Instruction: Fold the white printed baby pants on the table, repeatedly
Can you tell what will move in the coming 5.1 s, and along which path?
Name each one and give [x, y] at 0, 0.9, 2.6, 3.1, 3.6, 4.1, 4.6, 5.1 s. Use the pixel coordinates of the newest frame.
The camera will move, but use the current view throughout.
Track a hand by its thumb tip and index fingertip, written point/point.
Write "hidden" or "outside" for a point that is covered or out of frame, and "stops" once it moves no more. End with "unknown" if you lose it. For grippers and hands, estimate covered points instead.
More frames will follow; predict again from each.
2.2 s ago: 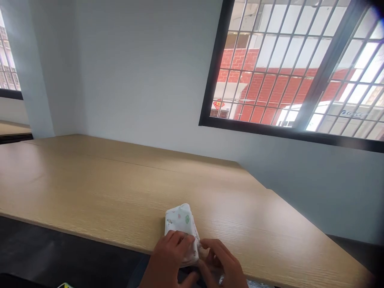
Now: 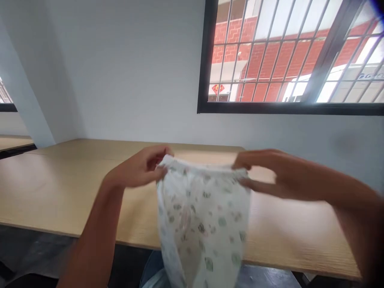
white printed baby pants: [203, 224] [201, 204] [200, 186] [195, 189] [189, 192] [191, 193] [187, 186] [191, 188]
left hand: [169, 171]/[172, 168] [172, 197]/[168, 196] unknown
right hand: [233, 216]/[229, 207] [215, 175]/[211, 176] [221, 177]/[218, 179] unknown

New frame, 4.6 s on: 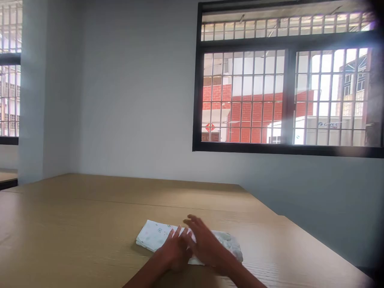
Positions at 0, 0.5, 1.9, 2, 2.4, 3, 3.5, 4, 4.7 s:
white printed baby pants: [183, 238] [188, 241] [185, 240] [185, 240] [191, 245] [183, 274] [169, 264] [175, 255] outside
left hand: [192, 252]/[196, 235] [174, 239]/[167, 223] [160, 236]/[156, 223] [161, 235]/[157, 222] [163, 225]/[162, 214] [168, 234]/[168, 229] [166, 221]/[168, 225] [176, 238]/[182, 230] outside
right hand: [190, 233]/[186, 223] [200, 245]/[201, 227] [208, 238]/[210, 225] [208, 239]/[210, 226] outside/[217, 254] [192, 267]/[185, 250] [173, 234]/[172, 226] [183, 224]/[181, 213] outside

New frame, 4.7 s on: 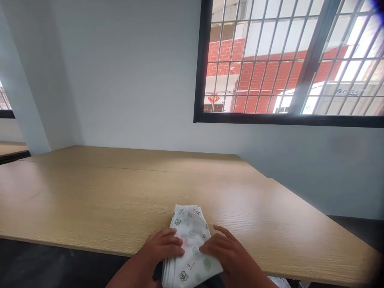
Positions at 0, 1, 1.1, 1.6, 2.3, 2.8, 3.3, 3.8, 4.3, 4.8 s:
white printed baby pants: [190, 244] [185, 220] [185, 222] [188, 226] [188, 209] [194, 205] [239, 212] [192, 207] [180, 210] [188, 224]
left hand: [172, 280]/[183, 249] [182, 240]/[187, 215] [175, 241]/[184, 220] [181, 226]/[191, 208] [187, 204]/[184, 200] [179, 183]/[176, 186] [174, 134]/[149, 130] [184, 189]/[188, 176] [182, 258]/[194, 225] [132, 215]/[132, 221]
right hand: [212, 257]/[199, 254] [193, 244]/[187, 216] [196, 247]/[190, 218] [197, 209]/[192, 206] [193, 189]/[199, 197] [208, 181]/[217, 185] [298, 137]/[288, 138] [210, 183]/[206, 176] [211, 188]/[209, 188] [248, 272]/[234, 247]

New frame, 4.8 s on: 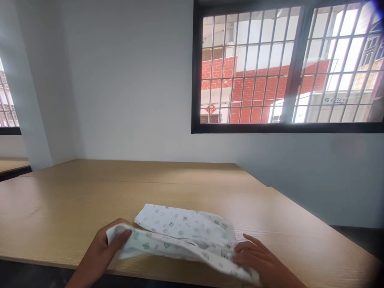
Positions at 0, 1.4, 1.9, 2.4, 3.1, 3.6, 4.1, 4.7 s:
white printed baby pants: [186, 236] [183, 205] [184, 203] [182, 220] [171, 234] [171, 226] [167, 219] [187, 247]
left hand: [130, 228]/[130, 234] [184, 202]/[185, 195] [167, 203]/[165, 194] [156, 198]/[158, 198] [165, 205]/[165, 205] [166, 205]/[168, 198] [164, 244]/[173, 226] [166, 244]/[167, 235]

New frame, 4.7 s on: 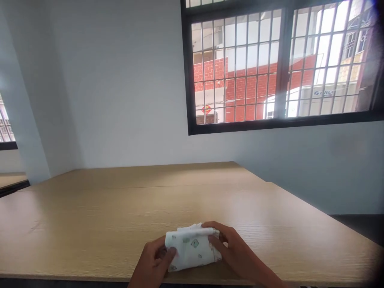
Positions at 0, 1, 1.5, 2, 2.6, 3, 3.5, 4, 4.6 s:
white printed baby pants: [192, 248] [190, 243] [190, 216] [189, 216] [188, 215] [185, 210] [185, 213] [184, 214] [185, 208]
left hand: [171, 247]/[172, 239] [158, 266]/[170, 253] [185, 214]/[188, 208] [183, 214]/[180, 207] [181, 211]/[181, 206] [185, 209]/[187, 199] [185, 198]/[183, 203] [182, 204]/[186, 202] [179, 200]/[186, 198]
right hand: [211, 235]/[202, 229] [223, 273]/[203, 237] [196, 211]/[192, 207] [195, 209]/[192, 207] [193, 206]/[195, 208] [195, 203]/[190, 199] [196, 207]/[194, 206] [196, 209]/[193, 206] [196, 209]/[191, 199]

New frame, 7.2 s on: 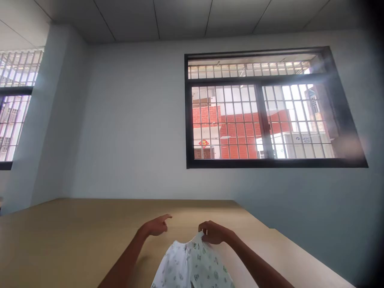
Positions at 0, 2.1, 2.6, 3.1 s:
white printed baby pants: [192, 264] outside [198, 280] [188, 263]
right hand: [207, 235]/[202, 235] outside [232, 259]/[233, 265] [222, 248]/[220, 246]

